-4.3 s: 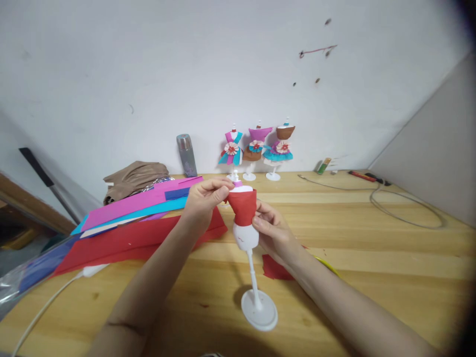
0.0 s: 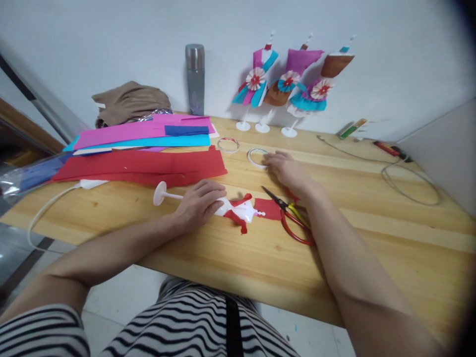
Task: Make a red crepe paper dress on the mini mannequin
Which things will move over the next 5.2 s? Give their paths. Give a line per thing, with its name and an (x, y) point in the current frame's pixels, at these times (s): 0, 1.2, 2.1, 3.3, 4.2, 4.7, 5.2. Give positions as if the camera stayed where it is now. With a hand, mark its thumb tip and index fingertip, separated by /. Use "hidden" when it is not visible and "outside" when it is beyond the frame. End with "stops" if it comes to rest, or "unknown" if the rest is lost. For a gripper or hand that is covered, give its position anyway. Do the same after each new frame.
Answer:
white tape roll: (259, 158) (247, 167) (253, 148) (280, 169) (287, 170) (256, 159) (271, 173)
scissors with red and yellow handles: (289, 211) (289, 211) (289, 211) (305, 198) (306, 202) (314, 206) (315, 217)
left hand: (222, 202)/(229, 197) (233, 162)/(232, 168) (246, 151)/(237, 158) (274, 173)/(269, 177) (285, 186)/(269, 184) (259, 173)/(251, 175) (267, 184)/(256, 186)
right hand: (272, 168)/(263, 167) (253, 176)/(257, 175) (295, 191)/(297, 189) (336, 192)/(281, 199) (323, 193)/(290, 201) (297, 211)/(302, 205) (319, 197)/(305, 184)

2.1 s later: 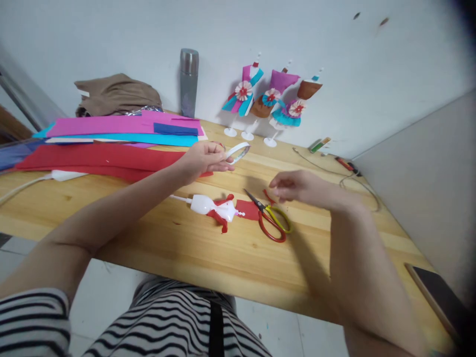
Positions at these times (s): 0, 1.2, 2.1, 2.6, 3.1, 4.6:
white tape roll: (237, 153) (260, 174) (265, 175) (240, 164) (252, 177) (252, 182)
scissors with red and yellow handles: (266, 212) (278, 200) (279, 203) (286, 208) (286, 219) (286, 219)
left hand: (231, 155)/(223, 160) (254, 177)/(250, 180) (263, 188)/(249, 185) (241, 176)/(234, 177) (248, 186)/(238, 188) (212, 188)/(208, 193)
right hand: (271, 194)/(273, 193) (301, 194)/(258, 199) (292, 195)/(266, 202) (271, 212)/(276, 207) (290, 201)/(280, 189) (233, 196)/(225, 195)

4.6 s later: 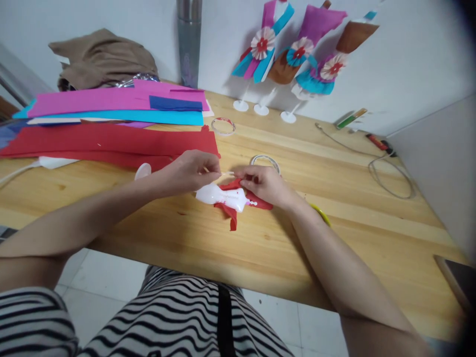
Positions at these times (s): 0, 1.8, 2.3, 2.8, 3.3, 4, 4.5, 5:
white mini mannequin with red paper bodice: (213, 194) (213, 196) (216, 200) (219, 201) stops
left hand: (219, 176)/(215, 181) (216, 185)/(213, 193) unknown
right hand: (242, 183)/(233, 182) (244, 200)/(232, 194) (243, 203)/(231, 197) (242, 205)/(229, 198) (245, 207)/(232, 197) (243, 207)/(231, 198) (235, 211)/(233, 199) (230, 216)/(233, 199)

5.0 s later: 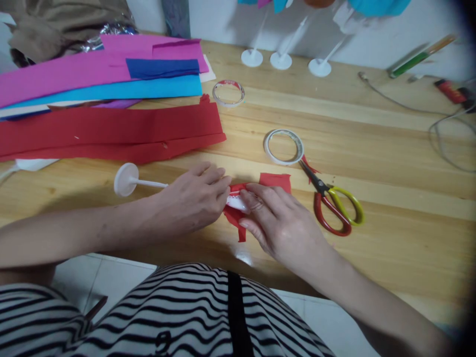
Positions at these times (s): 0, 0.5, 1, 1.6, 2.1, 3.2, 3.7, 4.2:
white mini mannequin with red paper bodice: (227, 199) (222, 200) (220, 198) (221, 202) (220, 204) stops
left hand: (217, 198)/(221, 197) (213, 202)/(219, 197) (220, 198)/(227, 190) (218, 200)/(222, 195) (217, 202)/(219, 198) (218, 201)/(223, 206) (216, 207)/(219, 209) (219, 208)/(221, 211)
right hand: (239, 217)/(242, 193) (240, 218)/(241, 194) (244, 212)/(239, 195) (245, 212)/(240, 199) (243, 217)/(236, 204) (248, 223)/(235, 206) (254, 221)/(239, 198) (235, 260)/(238, 222)

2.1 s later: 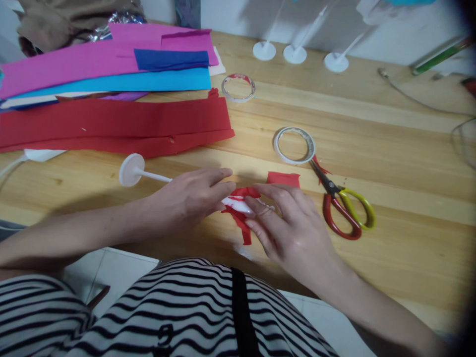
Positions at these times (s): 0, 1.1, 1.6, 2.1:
left hand: (224, 199)/(226, 195) (225, 199)/(229, 204) (223, 204)/(225, 206) (226, 206)/(227, 209)
right hand: (250, 215)/(244, 202) (256, 222)/(243, 204) (261, 220)/(249, 196) (241, 259)/(246, 221)

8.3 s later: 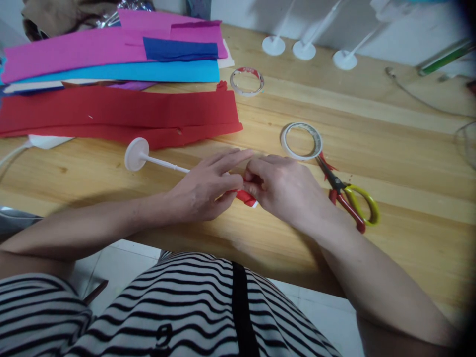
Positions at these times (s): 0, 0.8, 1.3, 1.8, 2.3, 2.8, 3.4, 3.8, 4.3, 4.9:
white mini mannequin with red paper bodice: (237, 193) (235, 188) (232, 186) (224, 167) (298, 100) (324, 128) (326, 169) (323, 190) (323, 199) (349, 182)
left hand: (230, 184)/(233, 193) (231, 186)/(229, 191) (229, 191)/(229, 190) (238, 185)/(239, 171) unknown
right hand: (247, 179)/(246, 183) (270, 165)/(273, 174) (267, 169)/(269, 177) (300, 142)/(295, 141) unknown

